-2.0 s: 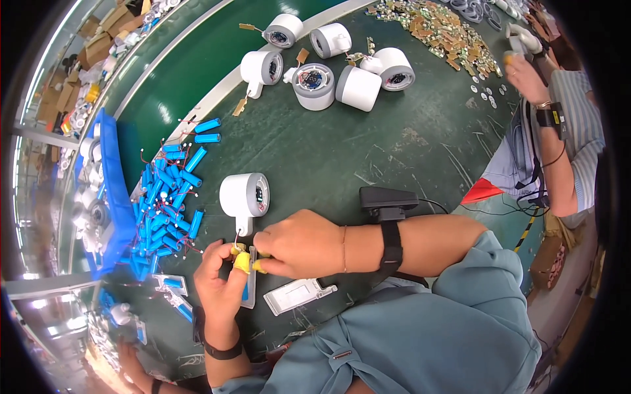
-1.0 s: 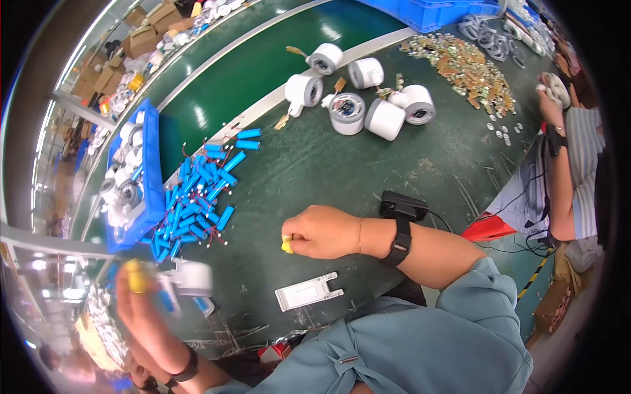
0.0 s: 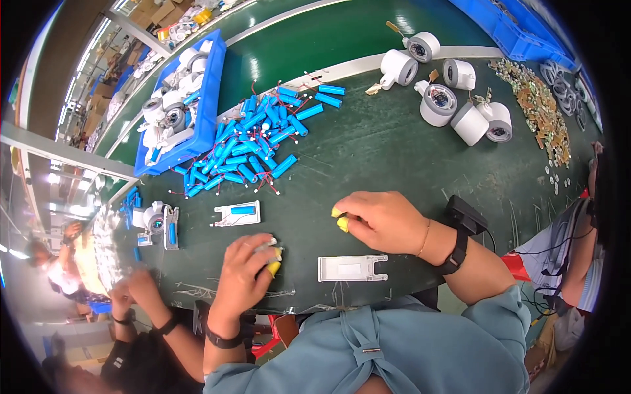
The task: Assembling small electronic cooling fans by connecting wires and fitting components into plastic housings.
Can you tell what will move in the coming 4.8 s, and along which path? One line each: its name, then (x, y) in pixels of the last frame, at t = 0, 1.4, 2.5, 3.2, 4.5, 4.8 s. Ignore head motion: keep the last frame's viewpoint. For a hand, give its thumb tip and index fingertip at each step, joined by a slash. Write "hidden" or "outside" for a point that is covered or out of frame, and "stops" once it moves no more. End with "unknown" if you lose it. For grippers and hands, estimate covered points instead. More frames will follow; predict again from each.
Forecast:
white fan head with wired circuit board: (399, 68) (395, 82) (384, 137) (369, 165) stops
white handle shell with blue battery: (238, 213) (282, 219) (323, 213) (337, 205) stops
left hand: (265, 262)/(266, 246) (273, 214)/(273, 198) (311, 214)/(317, 204) (329, 231)/(333, 220) (327, 231)/(336, 221) (327, 230)/(339, 216)
right hand: (351, 222)/(343, 215) (412, 117)/(395, 115) (375, 192)/(358, 187) (355, 227)/(348, 234) (353, 226)/(351, 214) (353, 226)/(352, 212)

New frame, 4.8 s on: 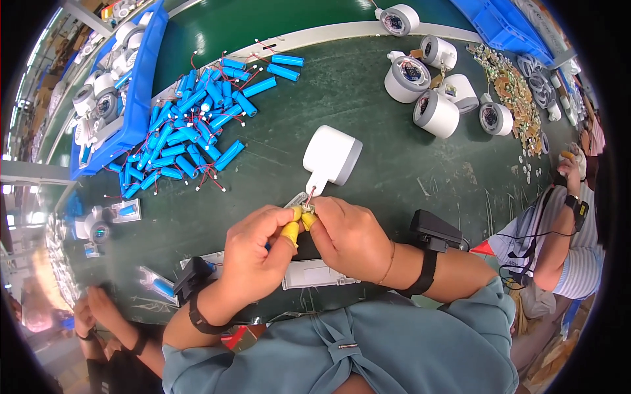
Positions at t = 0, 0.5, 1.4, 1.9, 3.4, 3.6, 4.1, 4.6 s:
white fan head with wired circuit board: (331, 156) (318, 157) (306, 163) (173, 192) (92, 231) stops
white fan head with wired circuit board: (407, 79) (407, 79) (407, 79) (407, 79) (407, 79) (407, 79) (320, 133) (343, 132)
white handle shell with blue battery: (296, 202) (284, 191) (253, 214) (134, 221) hidden hidden hidden hidden
white handle shell with blue battery: (205, 261) (205, 261) (205, 261) (205, 261) (274, 241) (278, 245) (274, 239) (271, 239)
left hand: (286, 229)/(299, 213) (286, 223)/(288, 209) (242, 200)/(244, 184) (101, 216)/(105, 198) (262, 223)/(274, 212) (270, 221)/(279, 209) (267, 219)/(271, 208) (262, 217)/(265, 201)
right hand: (315, 222)/(313, 208) (301, 232)/(309, 219) (300, 228)/(310, 223) (320, 227)/(319, 221) (314, 225)/(312, 216) (346, 166)/(347, 149) (338, 143)/(323, 120) (314, 189)/(301, 166)

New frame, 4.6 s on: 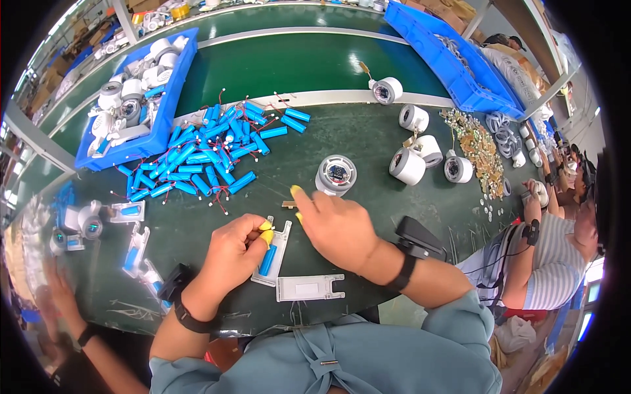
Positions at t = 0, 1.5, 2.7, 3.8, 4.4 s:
white fan head with wired circuit board: (336, 175) (302, 173) (297, 184) stops
white handle shell with blue battery: (270, 256) (274, 266) (268, 273) (265, 273) (257, 276)
left hand: (261, 239)/(266, 225) (273, 238)/(277, 227) (267, 242)/(275, 234) stops
right hand: (309, 219)/(301, 198) (298, 236)/(293, 241) (299, 247)/(293, 239) (286, 247)/(297, 244) (283, 250)/(293, 244)

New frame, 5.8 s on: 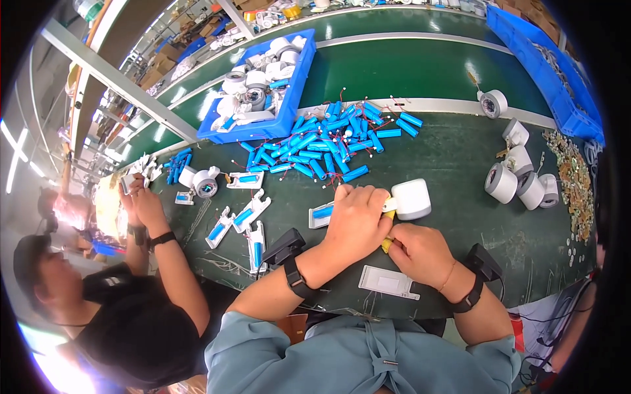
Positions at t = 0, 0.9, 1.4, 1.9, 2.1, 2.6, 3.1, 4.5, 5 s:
white fan head with wired circuit board: (410, 199) (196, 149) (225, 150) stops
white fan head with wired circuit board: (501, 183) (501, 183) (501, 183) (501, 183) (501, 183) (501, 183) (396, 174) (412, 182) (413, 184)
white fan head with wired circuit board: (519, 162) (519, 162) (519, 162) (519, 162) (519, 162) (517, 157) (419, 205) (460, 159) (460, 159)
white handle shell with blue battery: (323, 214) (175, 159) hidden hidden hidden hidden hidden hidden hidden
white handle shell with blue battery: (250, 212) (250, 212) (255, 211) (319, 199) (376, 237) (381, 248) (378, 244) (386, 249) (388, 253)
left hand: (386, 215)/(386, 198) (180, 159)/(173, 153) (246, 196)/(247, 190) (276, 203)/(281, 193) (339, 229)/(350, 223) (369, 242)/(380, 235) (375, 237)/(383, 231) (375, 240)/(380, 231) (377, 246)/(384, 234)
right hand: (393, 246)/(393, 243) (392, 245)/(392, 242) (395, 244)/(394, 239) (404, 294)/(400, 269) (411, 279)/(409, 258) (510, 166)/(506, 178) (431, 203)/(422, 204) (398, 245)/(392, 244) (398, 245)/(398, 239)

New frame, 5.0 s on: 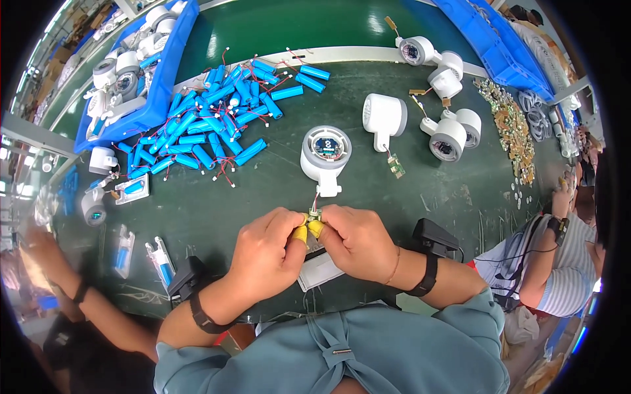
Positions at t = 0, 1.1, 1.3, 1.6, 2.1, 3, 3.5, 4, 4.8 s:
white fan head with wired circuit board: (385, 115) (385, 115) (385, 115) (385, 115) (385, 115) (385, 115) (385, 115) (383, 115) (356, 161)
white handle shell with blue battery: (314, 248) (300, 247) (290, 242) (288, 233) (284, 229) (81, 215) (89, 210) hidden hidden
white handle shell with blue battery: (123, 252) (123, 252) (123, 252) (123, 252) (123, 252) (123, 252) (142, 257) (249, 212) (315, 231)
left hand: (296, 237)/(302, 223) (294, 232)/(295, 209) (274, 244)/(274, 203) (266, 254)/(274, 214) (273, 203)/(282, 185) (64, 198)/(67, 196) (127, 231)/(127, 224) (228, 215)/(238, 204) (296, 222)/(304, 205)
right hand: (322, 229)/(320, 223) (312, 235)/(325, 228) (326, 221)/(330, 214) (329, 215)/(335, 209) (328, 227)/(324, 218) (330, 228)/(324, 222) (328, 239)/(319, 231) (398, 178)/(397, 175) (330, 221)/(326, 235)

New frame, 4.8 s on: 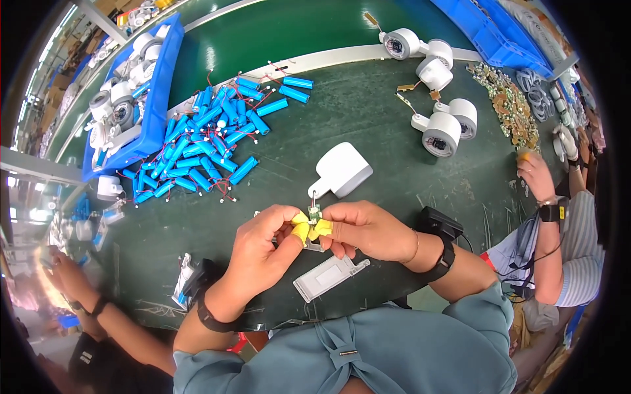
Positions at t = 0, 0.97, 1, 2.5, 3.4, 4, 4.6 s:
white fan head with wired circuit board: (344, 169) (336, 175) (337, 175) (244, 211) (104, 254) stops
white fan head with wired circuit board: (441, 134) (441, 134) (441, 134) (441, 134) (434, 134) (373, 159) (366, 154)
white handle shell with blue battery: (308, 242) (314, 249) (314, 249) (203, 228) (125, 254) stops
blue battery with wires: (243, 170) (243, 170) (243, 170) (243, 170) (243, 170) (267, 186) (246, 249)
left hand: (292, 234)/(298, 217) (300, 234)/(305, 220) (300, 234)/(304, 220) (164, 209)/(168, 187) (224, 194)/(227, 177) (254, 200)/(259, 175) (228, 226)/(235, 208)
right hand: (324, 231)/(322, 244) (323, 228)/(324, 226) (323, 228)/(324, 226) (390, 133)/(406, 100) (415, 179)/(415, 162) (330, 199)/(325, 204) (330, 204)/(324, 208)

